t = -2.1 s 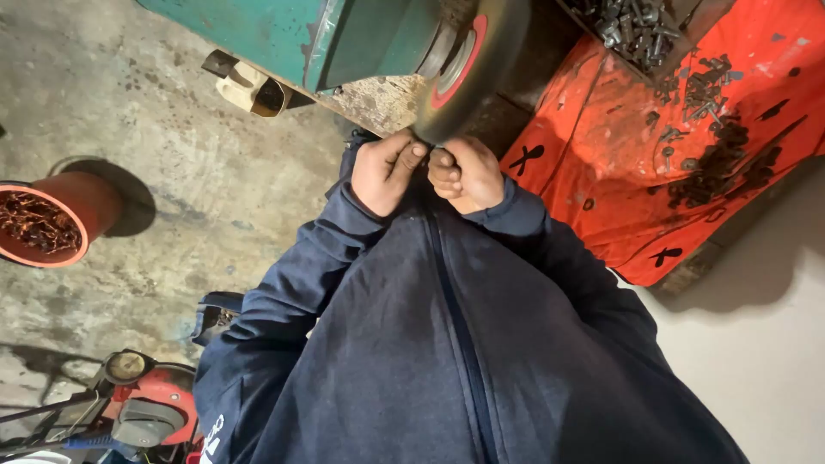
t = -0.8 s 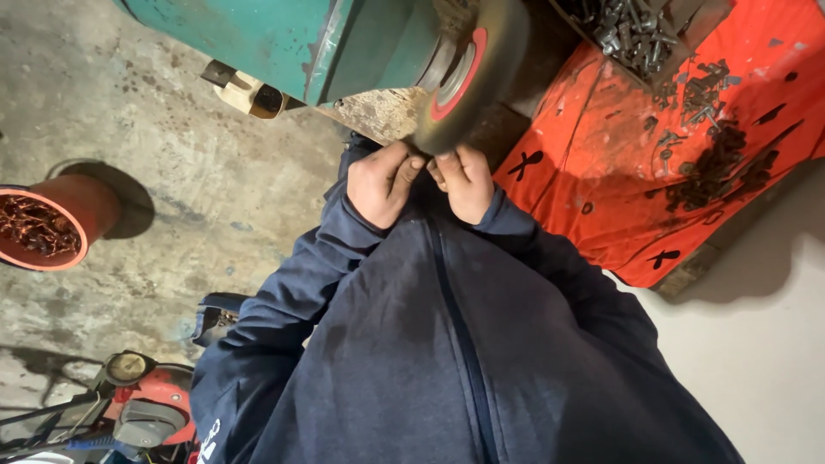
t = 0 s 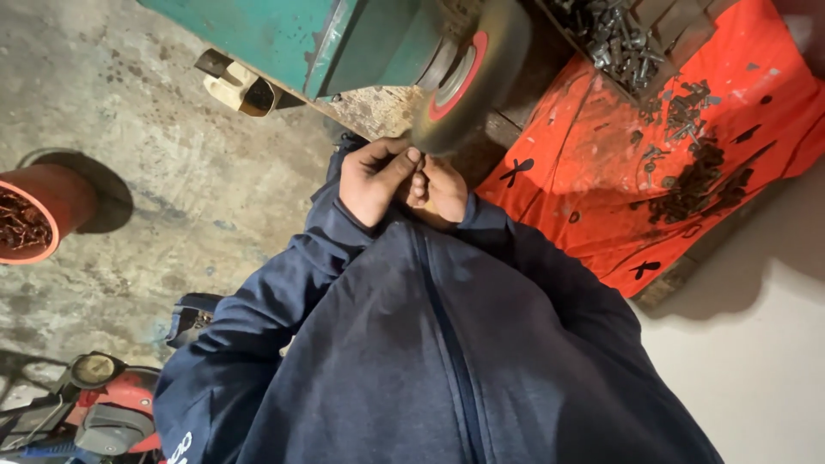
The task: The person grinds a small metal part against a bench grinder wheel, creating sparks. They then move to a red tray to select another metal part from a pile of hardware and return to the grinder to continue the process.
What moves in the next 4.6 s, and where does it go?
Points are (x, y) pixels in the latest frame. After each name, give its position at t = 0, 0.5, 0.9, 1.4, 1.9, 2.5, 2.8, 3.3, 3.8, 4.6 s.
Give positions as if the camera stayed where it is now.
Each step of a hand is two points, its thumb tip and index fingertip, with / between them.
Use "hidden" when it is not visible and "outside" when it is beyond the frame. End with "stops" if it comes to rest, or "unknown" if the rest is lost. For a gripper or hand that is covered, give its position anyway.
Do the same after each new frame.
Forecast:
short steel bolt: (420, 157) (441, 192) (597, 55) hidden hidden hidden hidden hidden hidden hidden
short steel hex bolt: hidden hidden hidden hidden hidden (671, 200) (589, 215) (435, 182) (428, 160) (434, 137)
left hand: (412, 153)/(422, 152) (424, 199)/(427, 184) (416, 185)/(413, 205) (448, 182)/(445, 192) (528, 235)/(534, 216) (528, 245)/(527, 238) (526, 216)/(533, 198) (420, 189)/(421, 170) (406, 169)/(418, 156) (410, 132)/(416, 152)
right hand: (430, 155)/(421, 167) (455, 192)/(434, 198) (595, 64)/(605, 59) (601, 75)/(614, 68) (666, 209)/(665, 205) (666, 208)/(680, 202) (591, 225)/(602, 211) (459, 183)/(439, 169) (444, 157)/(425, 172) (452, 141)/(437, 165)

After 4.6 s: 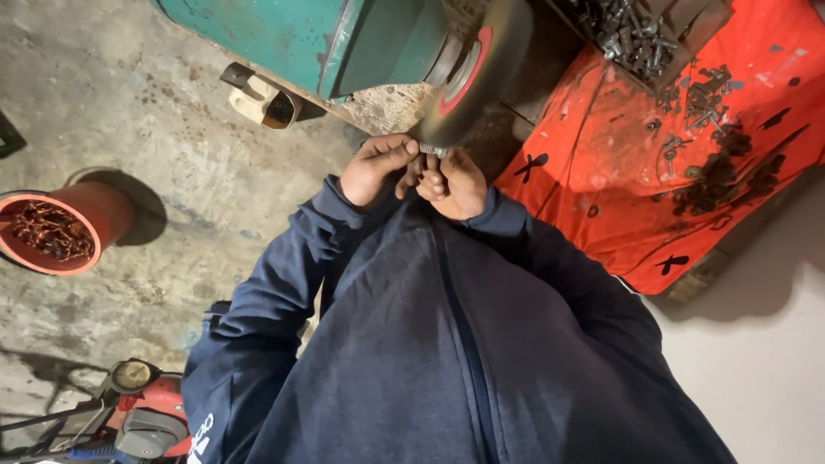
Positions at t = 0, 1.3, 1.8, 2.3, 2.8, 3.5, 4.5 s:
left hand: (411, 145)/(417, 164) (415, 149)/(421, 171) (417, 152)/(424, 175) (413, 149)/(415, 168) (408, 148)/(415, 165) (424, 153)/(424, 156) (425, 159)/(415, 155)
right hand: (452, 153)/(439, 176) (457, 159)/(440, 159) (457, 154)/(436, 167) (447, 152)/(430, 167) (442, 153)/(426, 165) (458, 156)/(440, 159) (451, 147)/(439, 173)

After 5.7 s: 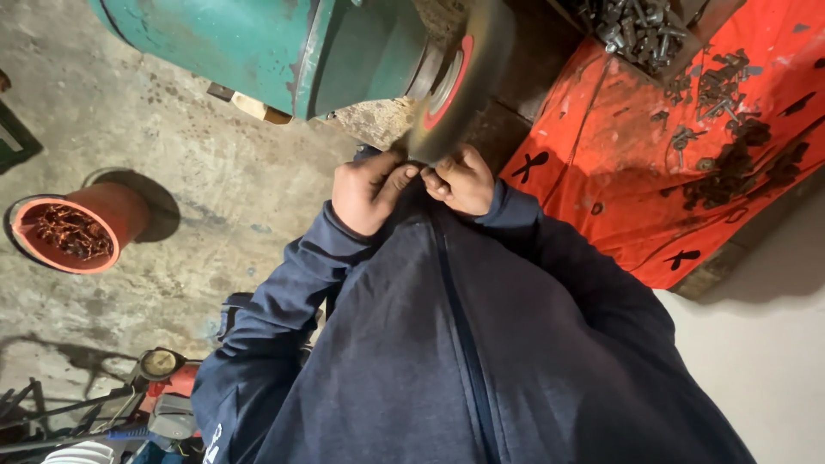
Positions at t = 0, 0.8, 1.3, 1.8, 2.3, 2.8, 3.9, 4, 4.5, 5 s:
short steel hex bolt: (421, 165) (416, 166) (408, 175) (407, 161) (409, 155) (399, 162) (396, 170) (395, 166) (404, 166) (411, 165)
left hand: (412, 168)/(409, 166) (404, 171)/(402, 168) (399, 185)/(397, 173) (398, 177)/(390, 167) (398, 158)/(395, 157) (394, 166)/(392, 161) (388, 183)/(380, 170) (389, 179)/(380, 164) (395, 178)/(388, 173) (400, 176)/(390, 175)
right hand: (444, 156)/(427, 166) (433, 161)/(420, 168) (425, 174)/(415, 165) (418, 172)/(417, 161) (414, 154)/(422, 153) (406, 159)/(414, 149) (401, 183)/(405, 170) (402, 178)/(404, 162) (414, 171)/(409, 158) (428, 157)/(420, 170)

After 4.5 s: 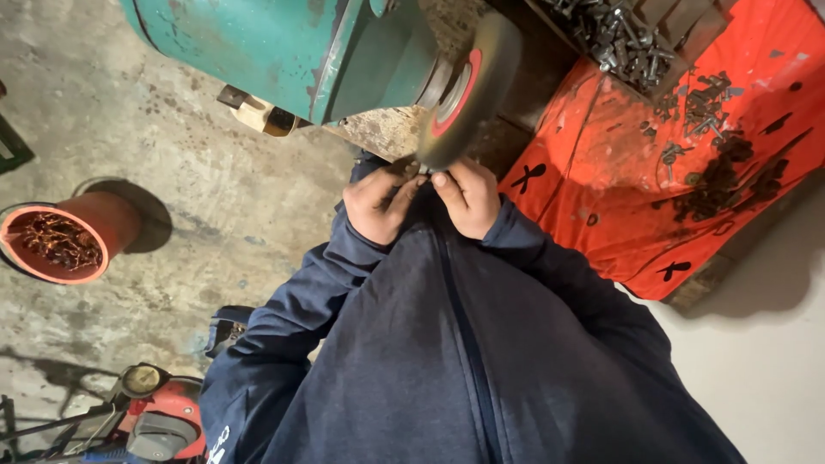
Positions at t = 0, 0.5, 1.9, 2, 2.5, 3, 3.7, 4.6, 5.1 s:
short steel hex bolt: (427, 170) (430, 170) (426, 165) (425, 164) (428, 168) (428, 167) (428, 166) (429, 175) (425, 195)
left hand: (418, 181)/(411, 176) (423, 179)/(413, 178) (421, 174)/(413, 173) (419, 174)/(412, 175) (421, 175)/(412, 174) (421, 172)/(413, 171) (418, 169)/(416, 162) (413, 188)/(419, 179) (410, 215)/(416, 189)
right hand: (437, 175)/(431, 163) (445, 164)/(437, 177) (442, 156)/(437, 167) (432, 165)/(434, 153) (439, 161)/(436, 165) (445, 155)/(440, 180) (435, 165)/(429, 172) (440, 170)/(423, 171) (426, 201)/(420, 196)

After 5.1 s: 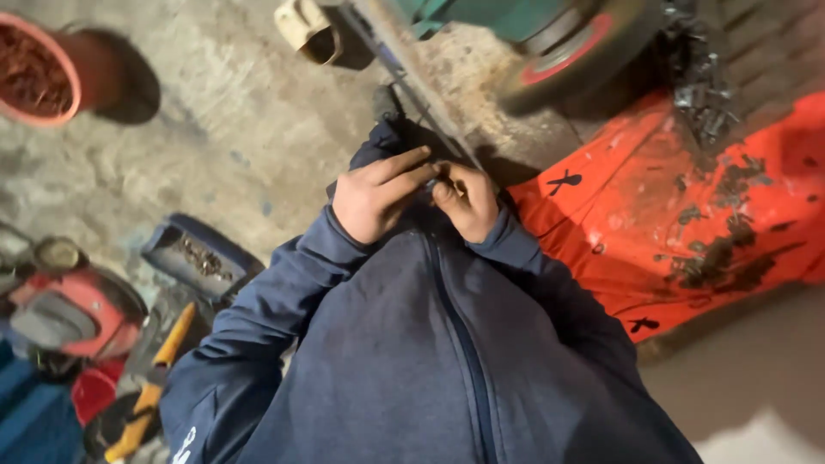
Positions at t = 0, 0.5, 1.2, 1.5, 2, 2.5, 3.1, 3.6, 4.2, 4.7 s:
short steel hex bolt: (436, 178) (423, 183) (413, 162) (409, 151) (415, 154) (415, 161) (419, 159) stops
left hand: (415, 190)/(432, 166) (413, 188)/(419, 163) (399, 166)/(413, 155) (396, 155)/(408, 146) (402, 157)/(413, 151) (400, 162)/(414, 148) (402, 157)/(414, 143) (402, 159)/(413, 148) (405, 163)/(417, 159) (408, 165)/(419, 162)
right hand: (434, 185)/(429, 177) (421, 190)/(432, 164) (414, 169)/(428, 161) (415, 162)/(429, 154) (418, 164)/(433, 158) (419, 167)/(433, 163) (416, 167)/(435, 159) (417, 170)/(428, 154) (429, 177)/(413, 184) (439, 162)/(412, 174)

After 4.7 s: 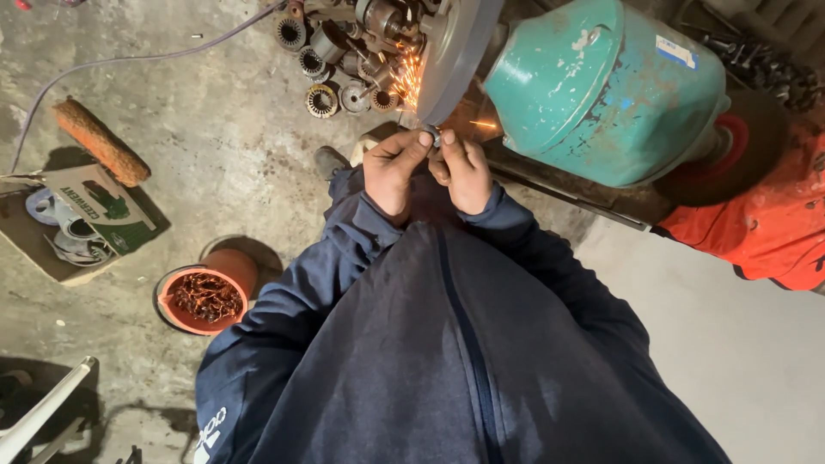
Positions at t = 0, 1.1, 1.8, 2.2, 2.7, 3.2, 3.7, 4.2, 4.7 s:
right hand: (451, 134)/(437, 159) (432, 150)/(445, 131) (435, 143)/(442, 128) (430, 145)/(438, 131) (433, 145)/(438, 133) (439, 143)/(440, 157) (449, 137)/(436, 163) (456, 134)/(444, 165) (453, 130)/(459, 166)

